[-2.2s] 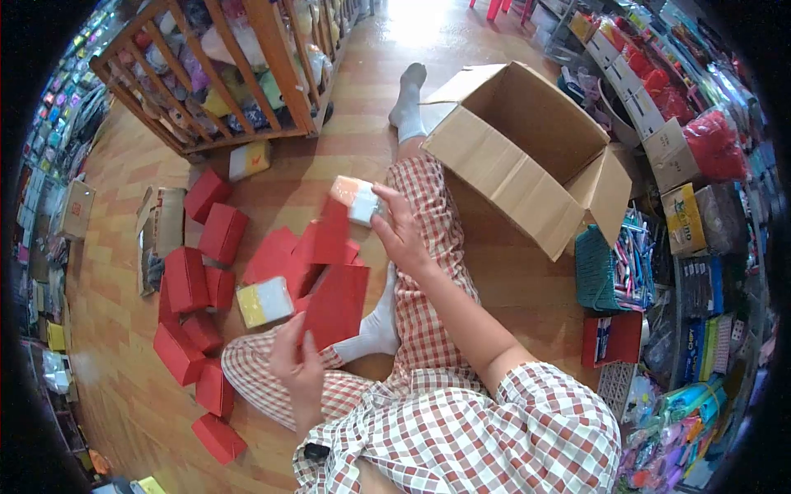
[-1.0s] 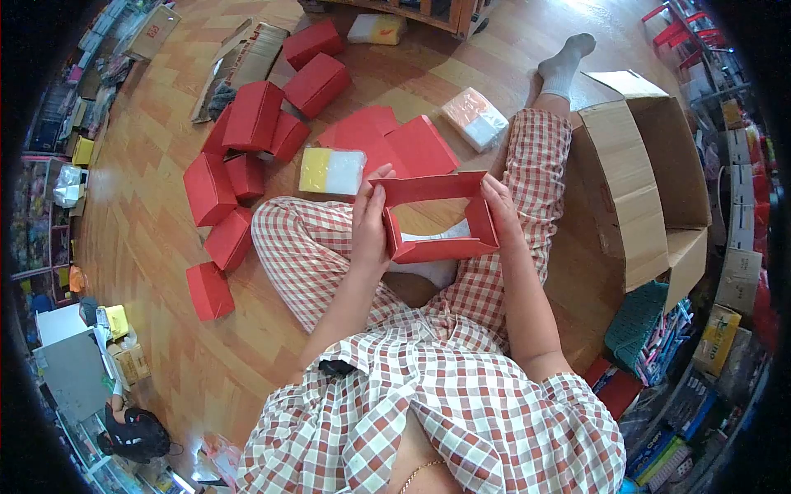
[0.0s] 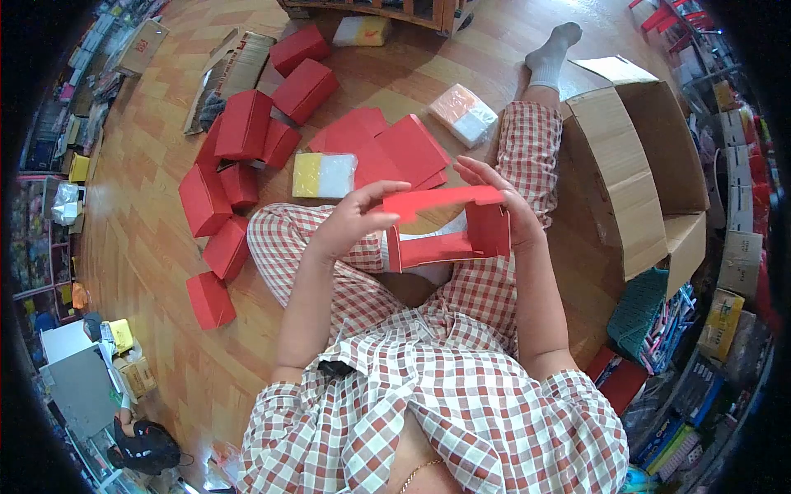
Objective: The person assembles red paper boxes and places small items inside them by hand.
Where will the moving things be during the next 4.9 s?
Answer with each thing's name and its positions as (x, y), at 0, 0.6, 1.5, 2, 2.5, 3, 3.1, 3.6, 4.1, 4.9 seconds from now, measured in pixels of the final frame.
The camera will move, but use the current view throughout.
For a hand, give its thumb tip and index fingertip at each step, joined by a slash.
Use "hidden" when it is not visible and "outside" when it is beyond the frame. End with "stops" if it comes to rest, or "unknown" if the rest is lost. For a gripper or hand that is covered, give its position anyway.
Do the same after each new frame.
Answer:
red paper box: (446, 227) (436, 265) (419, 206) (429, 209) (446, 221) (439, 228) (442, 226) (443, 228) (430, 221) (427, 212)
left hand: (396, 213)/(408, 190) (428, 269)/(424, 195) (415, 192)/(397, 172) (421, 200)/(398, 175) (429, 217)/(391, 177) (427, 220)/(387, 176) (429, 220)/(389, 176) (433, 222)/(393, 179) (428, 216)/(386, 179) (436, 223)/(377, 172)
right hand: (488, 200)/(461, 161) (460, 218)/(421, 185) (442, 242)/(445, 208) (452, 251)/(458, 233) (461, 245)/(482, 180) (463, 287)/(464, 200) (461, 269)/(461, 198) (463, 250)/(460, 218) (438, 258)/(440, 216) (465, 219)/(471, 184)

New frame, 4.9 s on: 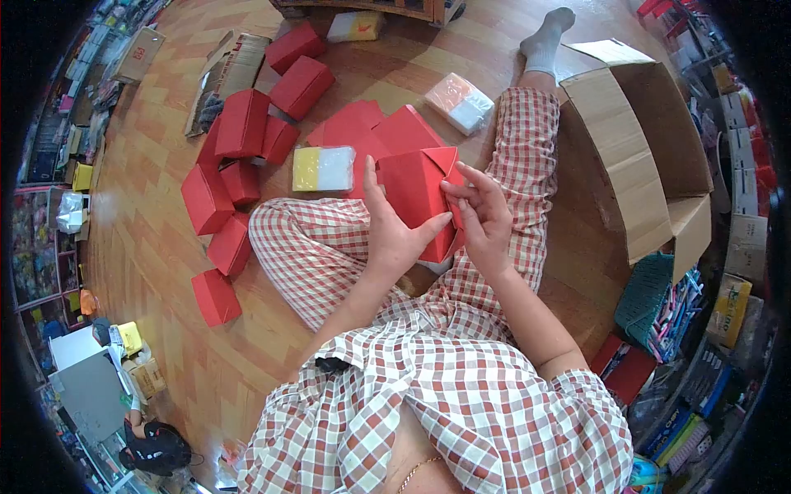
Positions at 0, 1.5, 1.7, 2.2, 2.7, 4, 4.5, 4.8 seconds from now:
red paper box: (421, 198) (419, 193) (435, 163) (434, 201) (422, 222) (438, 230) (416, 217) (413, 222)
yellow and white wrapped packet: (323, 169) (323, 169) (323, 169) (323, 169) (323, 169) (412, 196) (417, 229) (411, 231)
left hand: (432, 209)/(370, 160) (422, 224)/(363, 162) (423, 223)/(391, 171) (438, 261)/(460, 245) (392, 211)/(394, 181) (415, 248)/(403, 172) (397, 246)/(410, 191) (407, 247)/(414, 201)
right hand: (461, 203)/(465, 168) (445, 190)/(457, 166) (492, 173)/(469, 161) (460, 183)/(458, 173) (438, 197)/(435, 188) (451, 194)/(439, 190) (450, 203)/(438, 199) (451, 210)/(437, 202)

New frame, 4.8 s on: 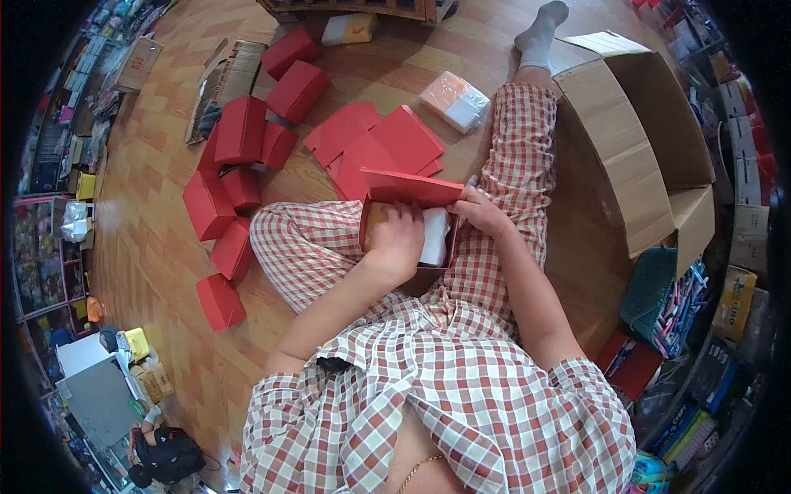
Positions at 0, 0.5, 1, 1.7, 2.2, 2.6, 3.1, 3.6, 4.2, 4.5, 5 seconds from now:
red paper box: (412, 222) (412, 225) (416, 228) (416, 232) (415, 239) (412, 237) stops
yellow and white wrapped packet: (409, 232) (410, 239) (412, 239) (414, 246) (414, 247) (412, 257) hidden hidden hidden hidden hidden
left hand: (406, 248)/(412, 202) (414, 263)/(434, 212) (430, 267)/(445, 242) (383, 250)/(380, 218) (389, 237)/(388, 203) (389, 222)/(393, 211) (388, 225)/(392, 202) (376, 246)/(389, 226) (377, 232)/(386, 215) (375, 238)/(387, 221) (376, 245)/(389, 232)
right hand: (449, 210)/(435, 202) (438, 207)/(427, 196) (440, 205)/(431, 195) (452, 231)/(442, 194) (449, 234)/(442, 205) (456, 256)/(446, 227) (447, 257)/(431, 223) (445, 247)/(429, 225) stops

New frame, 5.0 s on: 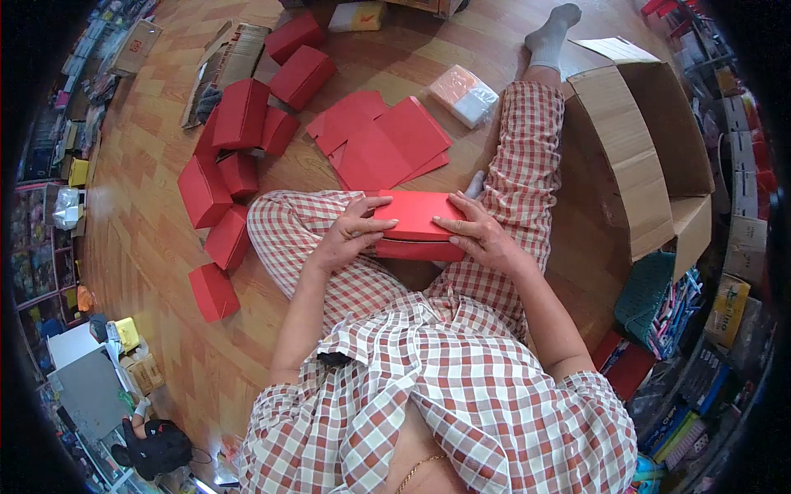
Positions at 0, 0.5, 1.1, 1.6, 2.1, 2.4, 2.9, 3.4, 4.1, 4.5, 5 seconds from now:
red paper box: (418, 225) (415, 202) (413, 202) (411, 198) (409, 199) (396, 189) (168, 255) (199, 260) (236, 303) stops
red paper box: (394, 144) (394, 144) (394, 144) (394, 144) (394, 144) (394, 144) (394, 144) (394, 144) (383, 146) (359, 150) (402, 164)
left hand: (382, 237)/(397, 224) (380, 204)/(391, 192) (384, 213)/(393, 200) (391, 222)/(396, 205) (395, 224)/(397, 209) (368, 207)/(370, 192) (178, 277)/(170, 279) (220, 237)/(205, 234) (360, 184)/(385, 191) (327, 168)/(346, 158) (345, 172)/(313, 161)
right hand: (452, 239)/(435, 220) (448, 202)/(435, 188) (447, 217)/(433, 197) (446, 212)/(431, 195) (444, 211)/(429, 197) (447, 199)/(445, 170) (454, 181)/(461, 155) (448, 167)/(453, 151) (426, 156)/(429, 144) (438, 217)/(434, 195) (484, 160)/(500, 112)

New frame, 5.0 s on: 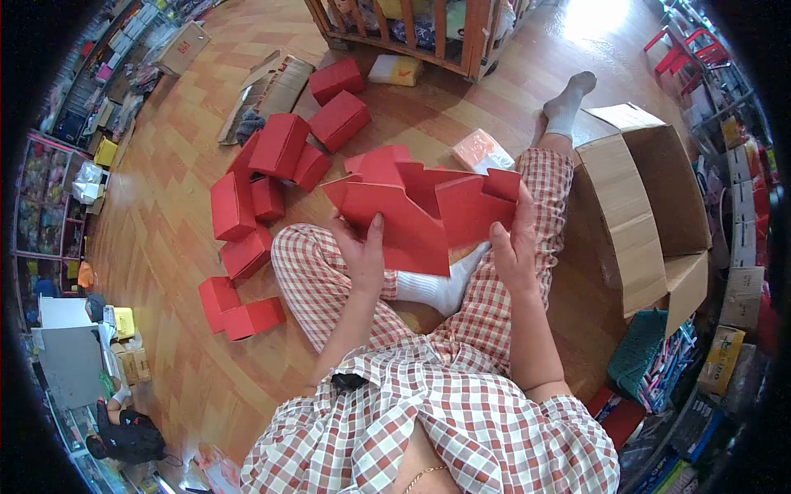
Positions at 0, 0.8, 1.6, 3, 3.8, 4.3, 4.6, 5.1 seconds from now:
red paper box: (426, 216) (449, 247) (438, 244) (435, 299) (407, 303) (404, 283) (412, 209) (415, 211)
left hand: (375, 216)/(348, 202) (391, 224)/(401, 221) (386, 230)/(387, 206) (381, 267)/(406, 268) (402, 318)/(426, 248) (418, 288)/(405, 231) (428, 224)/(396, 185) (426, 222)/(382, 190)
right hand: (495, 220)/(512, 179) (510, 228)/(486, 205) (482, 242)/(480, 197) (485, 256)/(460, 247) (430, 305)/(438, 226) (455, 249)/(447, 225) (401, 286)/(401, 237) (425, 280)/(414, 267)

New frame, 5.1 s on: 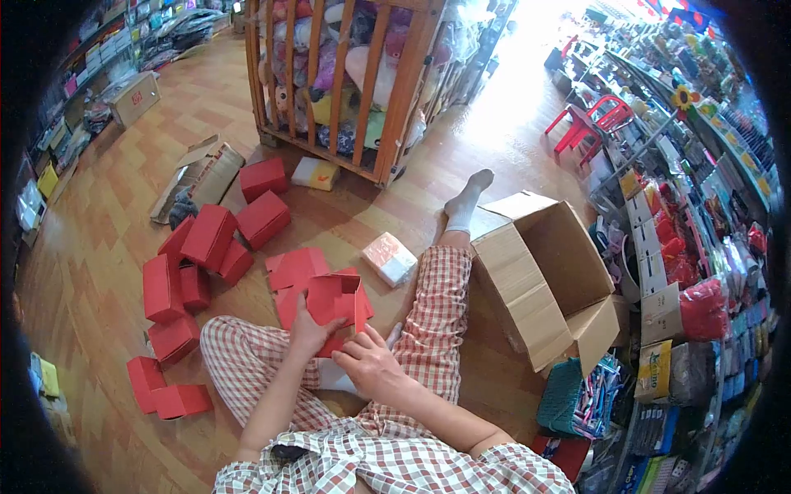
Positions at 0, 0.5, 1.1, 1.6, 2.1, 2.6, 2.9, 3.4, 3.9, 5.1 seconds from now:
red paper box: (336, 309) (341, 315) (324, 313) (317, 305) (354, 261) (356, 268) (342, 246) (344, 255) (336, 255) (335, 254)
left hand: (342, 318)/(302, 289) (337, 325)/(302, 302) (313, 313)/(289, 298) (288, 300)/(284, 292) (340, 261)/(330, 249) (343, 266)/(333, 256) (338, 260)/(326, 246) (341, 269)/(325, 251) (333, 257)/(313, 244) (311, 235)/(319, 247)
right hand: (347, 367)/(337, 356) (362, 351)/(362, 318) (388, 336)/(400, 305) (499, 294)/(511, 275) (416, 244)/(410, 219) (370, 218)/(368, 193) (348, 243)/(340, 203) (361, 255)/(349, 227) (364, 248)/(346, 230) (354, 274)/(353, 240)

